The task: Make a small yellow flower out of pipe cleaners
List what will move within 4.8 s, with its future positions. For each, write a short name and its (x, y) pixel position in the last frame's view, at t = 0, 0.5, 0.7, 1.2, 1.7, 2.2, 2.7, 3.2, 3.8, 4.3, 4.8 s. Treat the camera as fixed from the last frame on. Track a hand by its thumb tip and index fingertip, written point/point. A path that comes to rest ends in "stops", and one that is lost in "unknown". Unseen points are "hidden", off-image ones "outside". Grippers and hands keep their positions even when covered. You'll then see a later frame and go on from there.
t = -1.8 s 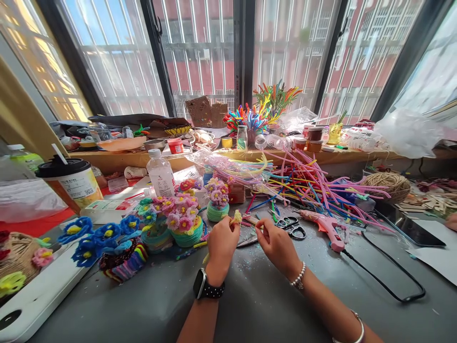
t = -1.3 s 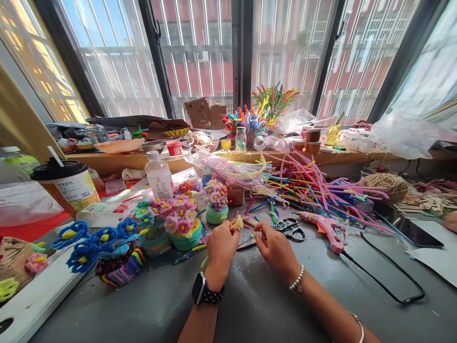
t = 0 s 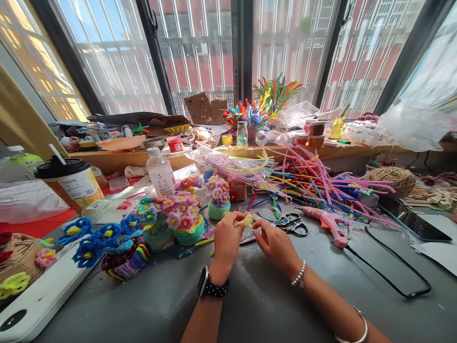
left hand: (241, 223)/(245, 219) (251, 222)/(252, 232) (251, 221)/(251, 234) (256, 218)/(249, 234) (257, 219)/(249, 236) (261, 221)/(253, 238) (261, 219)/(254, 235) (261, 220)/(256, 235) (239, 222)/(241, 224) (230, 226)/(236, 219) (228, 226)/(234, 223)
right hand: (255, 232)/(254, 230) (253, 232)/(252, 232) (254, 231)/(250, 237) (255, 227)/(255, 237) (255, 230)/(252, 237) (258, 228)/(257, 235) (260, 226)/(260, 237) (260, 226)/(260, 236) (264, 226)/(262, 223) (264, 220)/(262, 218) (262, 219)/(264, 224)

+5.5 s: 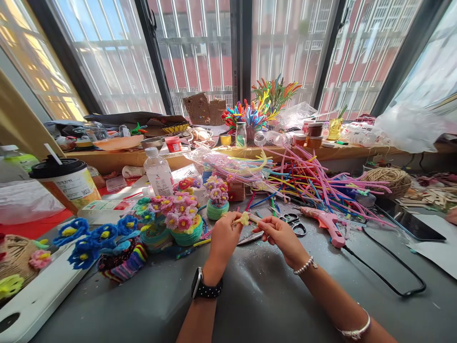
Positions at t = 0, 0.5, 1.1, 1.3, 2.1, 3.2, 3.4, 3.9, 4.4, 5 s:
yellow pipe cleaner flower with stem: (244, 219) (255, 229) (255, 226) (258, 225) (257, 217) (260, 221) stops
left hand: (243, 219)/(245, 221) (252, 229)/(254, 231) (252, 229)/(254, 231) (257, 226)/(254, 223) (255, 223)/(257, 229) stops
right hand: (258, 221)/(259, 225) (257, 222)/(258, 231) (255, 221)/(257, 230) (260, 218)/(261, 227) (270, 217)/(268, 220) (265, 221)/(263, 225) (266, 221)/(264, 223) (269, 220)/(264, 223) stops

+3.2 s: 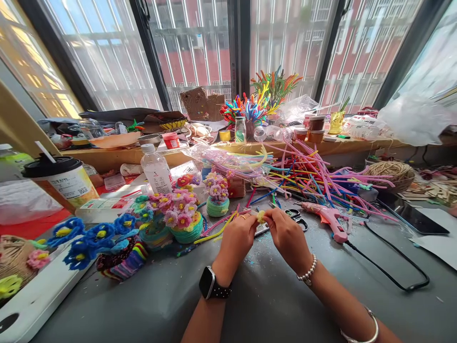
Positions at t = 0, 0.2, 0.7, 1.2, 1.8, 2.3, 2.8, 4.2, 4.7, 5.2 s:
yellow pipe cleaner flower with stem: (261, 216) (261, 216) (262, 216) (262, 214) (262, 214) (245, 209) (248, 222) (228, 201) (233, 206) (246, 208)
small yellow pipe cleaner ball: hidden hidden hidden hidden hidden (271, 206) (264, 252) stops
left hand: (256, 222)/(259, 225) (256, 222)/(259, 227) (259, 222)/(261, 227) (258, 221)/(260, 224) (257, 221)/(259, 225) (243, 215)/(244, 218) (253, 235)/(247, 232) (232, 207)/(234, 208) (229, 213)/(229, 214) (242, 214)/(243, 214)
right hand: (267, 217)/(264, 220) (268, 216)/(265, 219) (270, 216)/(265, 219) (272, 215)/(266, 216) (272, 216)/(265, 216) (276, 210)/(272, 211) (266, 249)/(265, 250) (275, 216)/(277, 222) (285, 204)/(283, 211) (286, 211)/(287, 214)

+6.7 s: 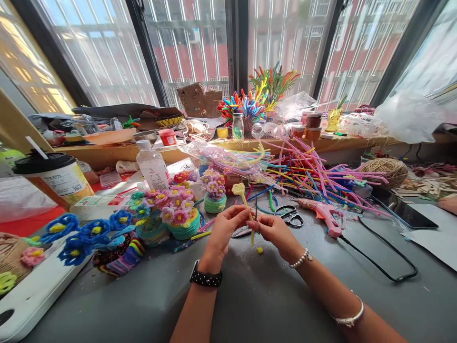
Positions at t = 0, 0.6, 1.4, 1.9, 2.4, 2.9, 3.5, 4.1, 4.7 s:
yellow pipe cleaner flower with stem: (241, 194) (227, 190) (230, 188) (235, 185) (239, 184) (249, 185) (242, 184) (258, 188) (252, 184)
small metal scissors: (256, 215) (257, 215) (253, 217) (255, 218) (252, 226) (255, 225) (256, 225) (257, 223) (256, 221)
left hand: (250, 211)/(249, 211) (239, 206)/(239, 204) (248, 209)/(246, 209) (243, 207)/(241, 209) (245, 207)/(232, 197) (252, 212)/(239, 197) (248, 208)/(246, 211) (252, 212)/(250, 216) (252, 211)/(250, 214)
right hand: (248, 224)/(258, 233) (249, 227)/(264, 235) (245, 230)/(259, 239) (249, 224)/(253, 241) (253, 227)/(249, 247) (252, 229)/(257, 245) (248, 226)/(262, 242) (258, 224)/(255, 243) (251, 226)/(261, 242)

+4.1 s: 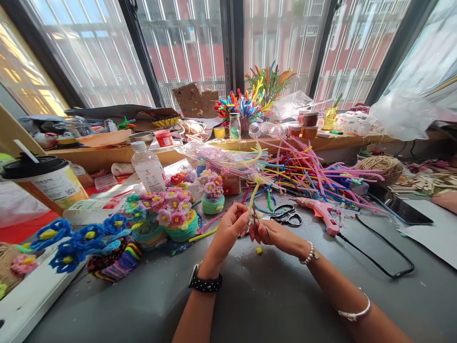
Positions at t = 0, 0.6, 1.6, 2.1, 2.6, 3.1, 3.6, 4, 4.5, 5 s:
yellow pipe cleaner flower with stem: (256, 188) (249, 184) (224, 186) (225, 187) (223, 188) (220, 185) (220, 185) (220, 184) (216, 184) (213, 184)
small metal scissors: (255, 224) (254, 221) (260, 212) (266, 214) (262, 214) (253, 237) stops
left hand: (250, 212)/(248, 217) (250, 212)/(248, 215) (242, 208)/(240, 206) (243, 209)/(240, 208) (249, 213)/(246, 211) (238, 206)/(235, 201) (240, 207)/(238, 203) (240, 207)/(238, 203) (237, 205)/(234, 202) (234, 204)/(230, 201)
right hand: (256, 225)/(253, 244) (249, 227)/(259, 242) (251, 221)/(256, 232) (251, 222)/(255, 228) (249, 221)/(254, 228) (248, 239)/(250, 256) (247, 248)/(257, 256) (245, 250)/(259, 256) (242, 249)/(261, 253) (240, 250)/(265, 247)

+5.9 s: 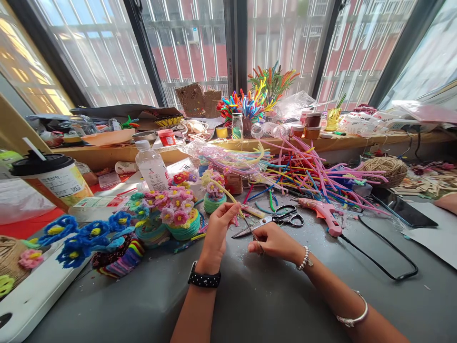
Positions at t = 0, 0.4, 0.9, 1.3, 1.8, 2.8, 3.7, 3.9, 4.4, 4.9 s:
yellow pipe cleaner flower with stem: (216, 184) (217, 181) (219, 182) (221, 183) (219, 183) (218, 182) (214, 188) (209, 192) (206, 191) (273, 191)
small metal scissors: (253, 235) (252, 234) (251, 233) (250, 235) (250, 234) (250, 232) (253, 232) (253, 233) (258, 221) (277, 207)
left hand: (241, 206)/(239, 209) (238, 207)/(237, 207) (235, 205)/(235, 206) (237, 206)/(237, 207) (237, 205)/(236, 206) (238, 206)/(237, 207) (239, 207)/(237, 208) (238, 206)/(236, 207) (238, 204)/(237, 207) (262, 221)/(259, 223)
right hand: (245, 249)/(263, 251) (242, 252)/(263, 251) (241, 252)/(265, 249) (242, 252)/(262, 253) (241, 249)/(260, 253) (239, 245)/(258, 252) (241, 241)/(260, 250) (241, 243)/(260, 250) (248, 227)/(260, 245) (261, 211)/(261, 217)

